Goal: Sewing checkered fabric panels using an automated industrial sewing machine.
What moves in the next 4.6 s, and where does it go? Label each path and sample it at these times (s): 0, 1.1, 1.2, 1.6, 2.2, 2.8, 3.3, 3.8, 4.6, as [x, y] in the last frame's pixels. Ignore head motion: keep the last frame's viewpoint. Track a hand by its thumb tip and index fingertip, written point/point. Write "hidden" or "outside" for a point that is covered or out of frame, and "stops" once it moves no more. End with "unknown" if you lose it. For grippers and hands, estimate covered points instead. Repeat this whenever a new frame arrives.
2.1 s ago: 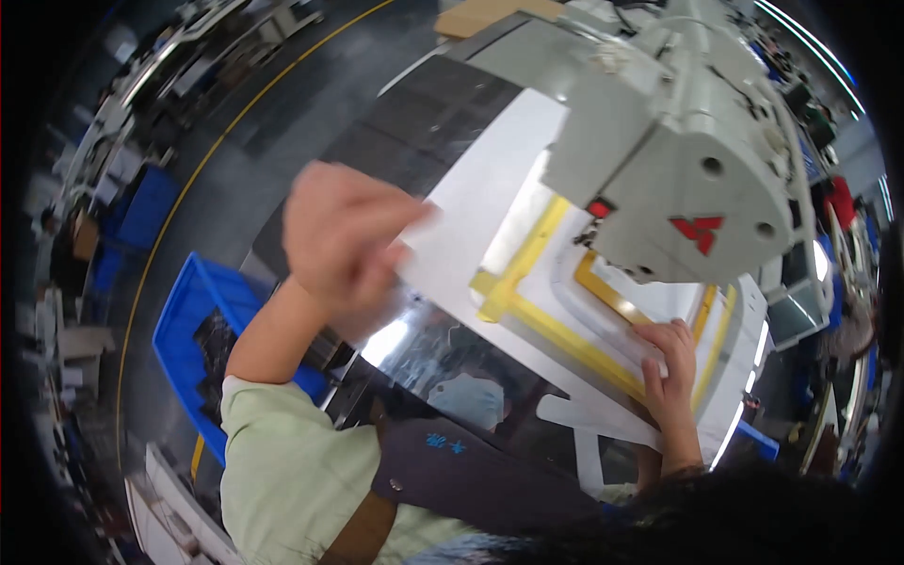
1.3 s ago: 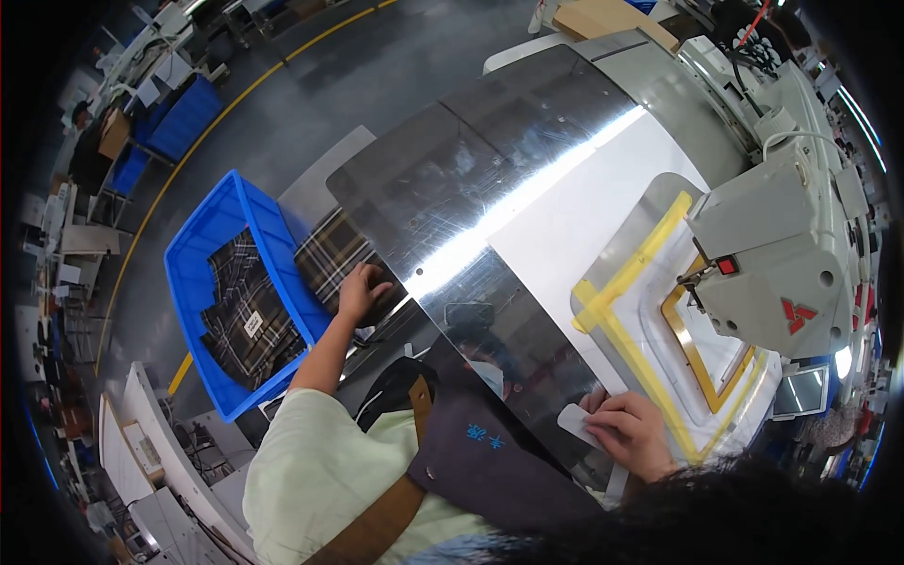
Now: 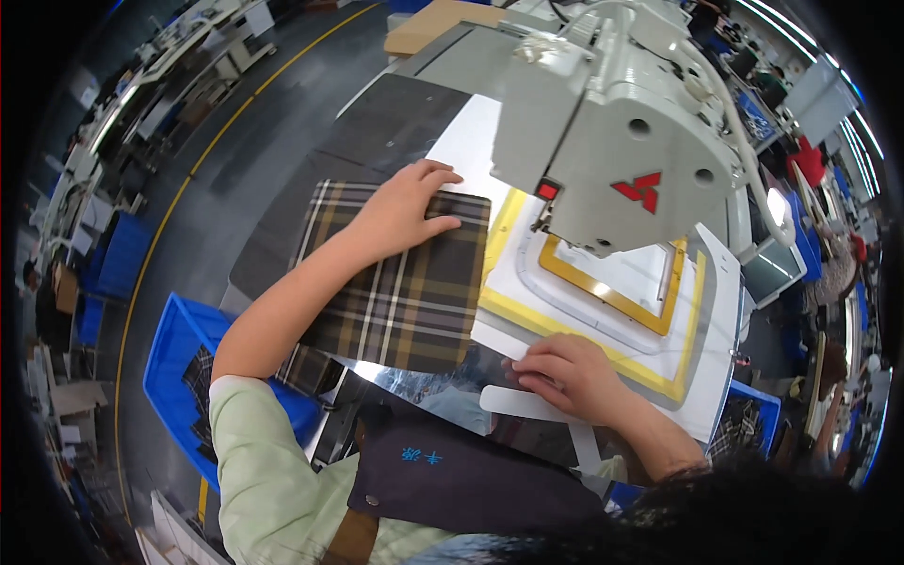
large checkered fabric panel: [394, 277] [528, 267] [555, 272] hidden hidden [614, 271] stops
small checkered pocket piece with white label: hidden [723, 458] [723, 458] [723, 458] [723, 458] [723, 458] [723, 458] [700, 459] [660, 350]
left hand: [452, 226]/[455, 195] [466, 173]/[475, 156] unknown
right hand: [528, 381]/[520, 365] [585, 340]/[579, 314] [601, 348]/[597, 322] [667, 320]/[665, 303] [678, 265]/[680, 262] [602, 358]/[617, 342] [629, 364]/[638, 353] [717, 439]/[723, 437] [680, 313]/[678, 304]

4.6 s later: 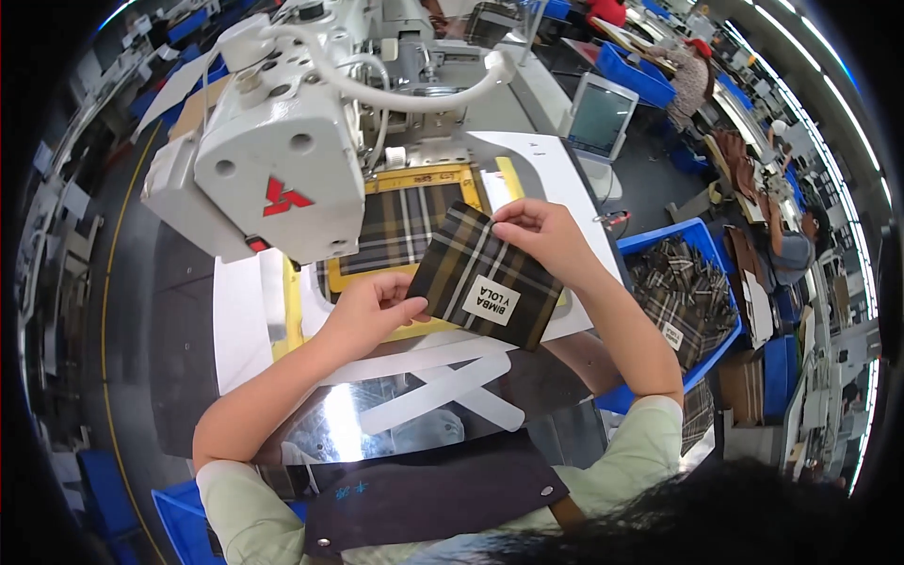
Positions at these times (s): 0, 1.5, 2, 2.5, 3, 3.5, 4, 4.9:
small checkered pocket piece with white label: [487, 280] [417, 235] [404, 230] stops
left hand: [419, 304]/[427, 285] [287, 271]/[288, 262] [326, 239]/[328, 201] [331, 255]/[337, 229] [336, 254]/[346, 227] [334, 253]/[346, 229] [330, 247]/[339, 221] [327, 242]/[338, 214]
right hand: [498, 228]/[494, 221] [391, 197]/[391, 192] [366, 196]/[364, 196] [370, 299]/[357, 279] [372, 299]/[358, 276] [378, 294]/[362, 275] [374, 292]/[360, 275] [381, 289]/[368, 274]

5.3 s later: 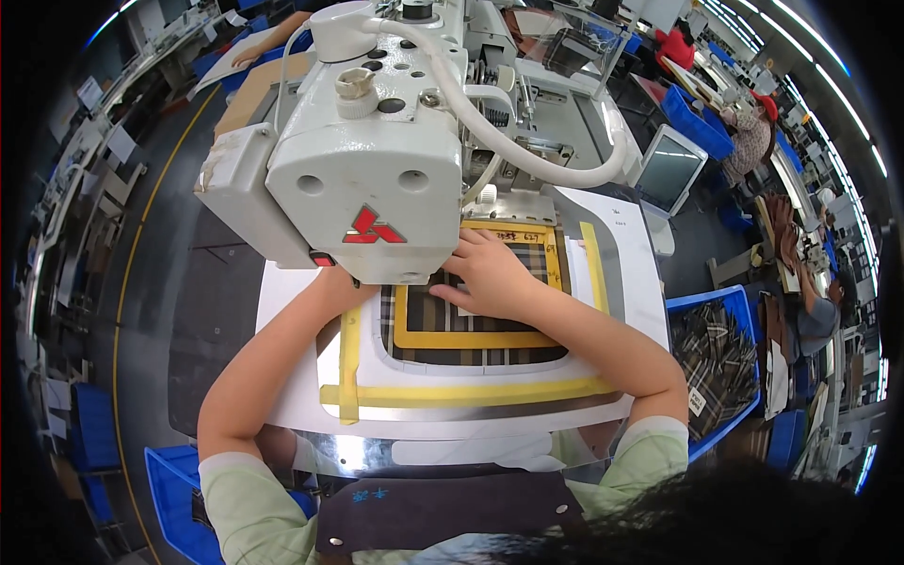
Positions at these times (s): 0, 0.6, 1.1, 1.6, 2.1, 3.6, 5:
small checkered pocket piece with white label: [472, 294] [471, 294] [478, 289] [479, 292] [479, 291] [473, 295] [440, 295]
left hand: [383, 269]/[398, 245] [386, 256]/[384, 236] [404, 310]/[409, 286] [435, 316]/[445, 276] [433, 316]/[440, 280] [460, 316]/[465, 281] [477, 312]/[477, 284]
right hand: [438, 289]/[433, 258] [435, 296]/[428, 263] [514, 306]/[521, 266] [519, 308]/[530, 267] [525, 307]/[536, 266] [519, 312]/[526, 273] [509, 363]/[501, 333]

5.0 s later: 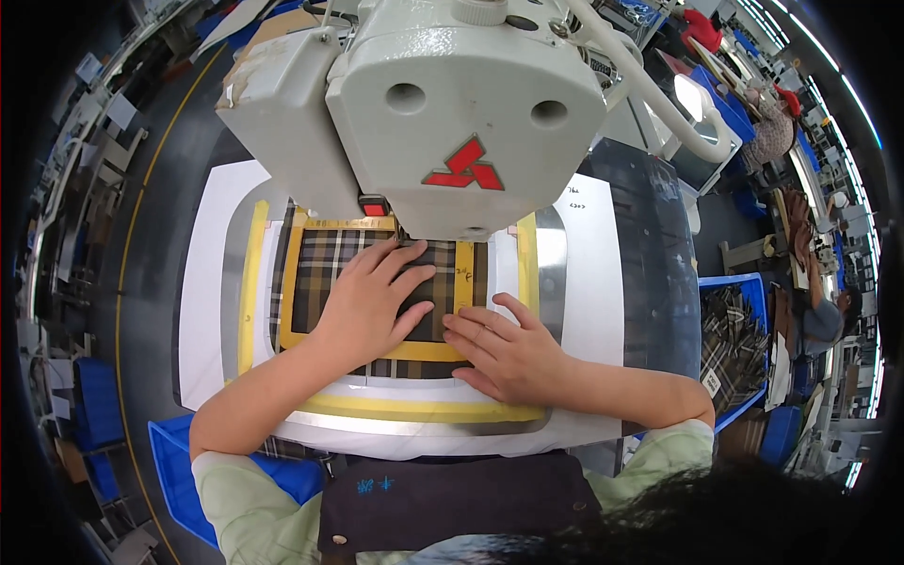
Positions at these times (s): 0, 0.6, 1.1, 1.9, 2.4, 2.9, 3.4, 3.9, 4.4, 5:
large checkered fabric panel: [374, 302] [374, 302] [374, 302] [374, 302] [374, 302] [374, 302] [374, 302] [374, 302] [483, 254] [155, 283]
small checkered pocket piece with white label: [370, 287] [371, 285] [362, 279] [323, 252] [292, 248] [325, 244] [325, 244] [325, 244] [511, 238] [217, 480]
translucent white strip: hidden hidden [309, 407] [309, 407] [309, 407] [309, 407] [421, 415] [401, 395] [419, 399] [401, 395]
left hand: [423, 305]/[423, 270] [416, 348]/[428, 325] [404, 360]/[416, 328] [400, 308]/[399, 271] [386, 291]/[385, 255] [394, 366]/[407, 313] [401, 420]/[420, 409] [336, 404]/[359, 397] [401, 402]/[436, 380] [87, 318]/[84, 297]
right hand: [461, 369]/[450, 332] [456, 371]/[446, 338] [449, 361]/[439, 329] [442, 300]/[440, 273] [436, 288]/[432, 259] [459, 282]/[455, 255] [474, 289]/[473, 242] [539, 294]/[536, 241] [617, 280]/[618, 274] [449, 393]/[438, 373]

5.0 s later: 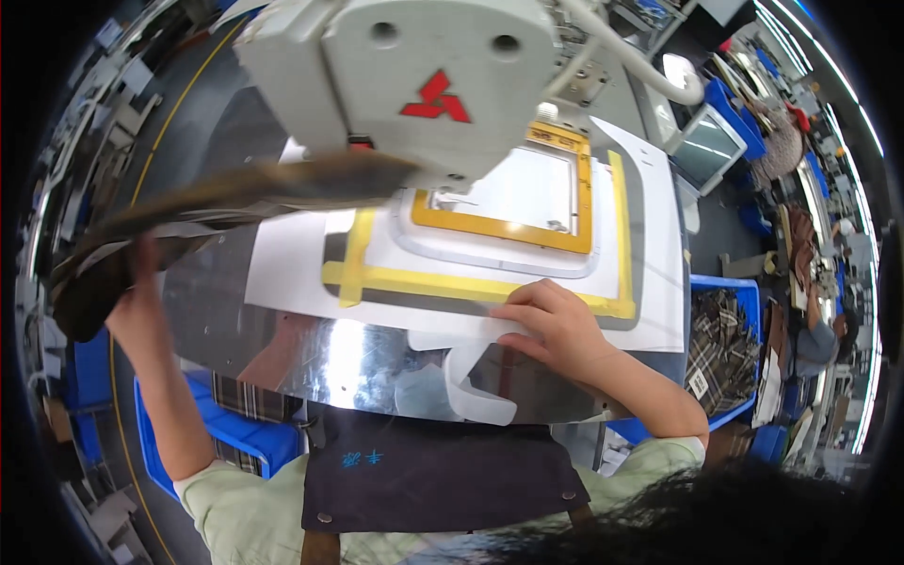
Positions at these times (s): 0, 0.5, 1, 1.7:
large checkered fabric panel: [212, 219] [183, 462] hidden hidden
small checkered pocket piece with white label: [240, 431] [185, 467] hidden hidden
translucent white strip: [473, 333] [470, 344] [462, 323] [459, 299]
left hand: [144, 237]/[140, 216] [198, 478]/[190, 469] [201, 335]/[193, 304] [434, 302]/[405, 306]
right hand: [508, 337]/[504, 317] [520, 319]/[512, 316] [506, 332]/[492, 326] [477, 296]/[483, 286]

